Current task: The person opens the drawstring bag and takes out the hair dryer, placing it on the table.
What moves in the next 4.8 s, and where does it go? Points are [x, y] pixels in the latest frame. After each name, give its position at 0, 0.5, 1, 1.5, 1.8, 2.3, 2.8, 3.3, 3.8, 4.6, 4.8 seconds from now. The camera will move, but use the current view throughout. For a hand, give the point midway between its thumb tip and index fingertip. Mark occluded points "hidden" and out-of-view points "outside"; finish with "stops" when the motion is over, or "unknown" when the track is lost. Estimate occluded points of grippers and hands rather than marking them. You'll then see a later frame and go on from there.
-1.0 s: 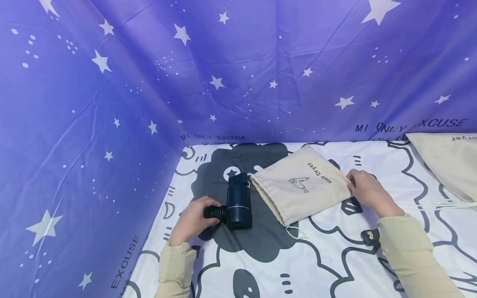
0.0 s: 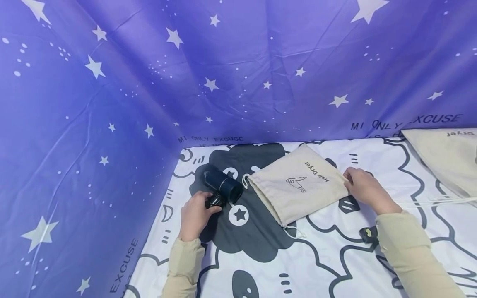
dark blue hair dryer: [220, 190] [215, 184] [208, 180] [206, 177] [208, 183] stops
beige drawstring bag: [298, 184] [297, 184] [298, 183] [297, 184] [297, 184] [299, 184] [298, 184] [289, 184] [282, 187] [276, 192] [271, 192]
left hand: [223, 203] [224, 198] [220, 192] [224, 181] [243, 182] [260, 178] [261, 179] [249, 188] [244, 200] [242, 203] [237, 205]
right hand: [353, 182] [353, 181] [355, 183] [356, 185] [360, 187] [363, 190] [360, 185] [352, 170] [337, 164] [317, 185] [313, 181]

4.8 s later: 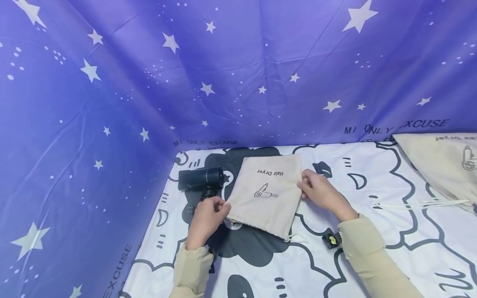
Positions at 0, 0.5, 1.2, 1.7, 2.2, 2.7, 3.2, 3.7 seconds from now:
beige drawstring bag: [266, 195] [257, 197] [252, 201] stops
left hand: [233, 208] [226, 217] [225, 228] [221, 225] [245, 215] [281, 205] [327, 199] [368, 190]
right hand: [307, 184] [295, 180] [287, 186] [290, 184] [307, 185] [342, 193] [383, 189] [418, 189]

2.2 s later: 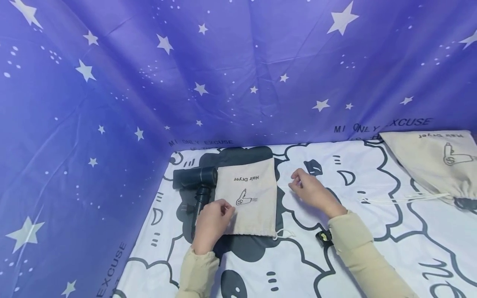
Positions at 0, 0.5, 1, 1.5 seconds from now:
left hand: [238, 211] [273, 201] [317, 194] [355, 186]
right hand: [298, 182] [331, 189] [370, 184] [402, 184]

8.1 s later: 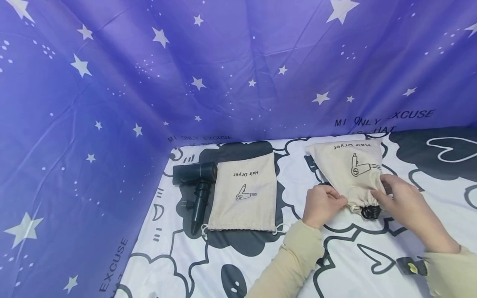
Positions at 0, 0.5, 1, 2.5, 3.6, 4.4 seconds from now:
larger beige drawstring bag: [353, 171] [339, 171] [329, 172] [314, 175] stops
left hand: [352, 202] [337, 204] [324, 204] [324, 211] [312, 209] [305, 206]
right hand: [382, 187] [366, 186] [354, 187] [343, 211] [348, 208] [354, 207]

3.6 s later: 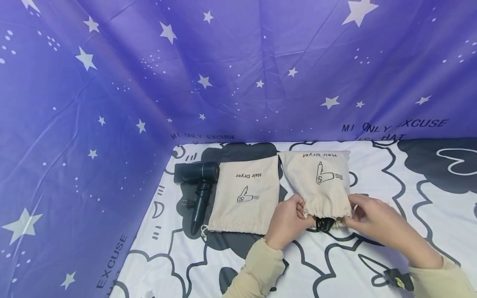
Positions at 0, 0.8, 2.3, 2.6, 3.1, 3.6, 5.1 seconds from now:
left hand: [316, 216] [309, 212] [295, 213] [295, 215] [295, 217] [296, 215] [295, 177]
right hand: [353, 216] [360, 216] [376, 217] [378, 221] [378, 223] [374, 227] [371, 221]

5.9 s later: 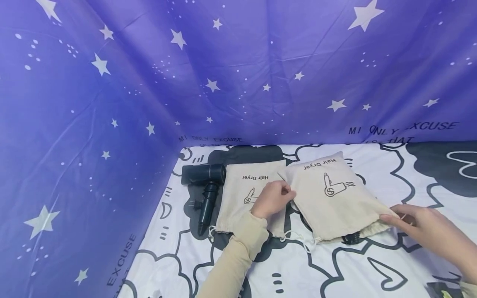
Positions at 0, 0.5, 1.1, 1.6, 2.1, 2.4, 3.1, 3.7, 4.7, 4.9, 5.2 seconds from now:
left hand: [301, 192] [291, 173] [292, 172] [288, 172] [282, 175] [281, 179] [279, 192] [283, 181] [288, 179] stops
right hand: [391, 219] [394, 221] [390, 216] [394, 203] [391, 192] [388, 186] [383, 182] [384, 221] [367, 223] [370, 222] [379, 224]

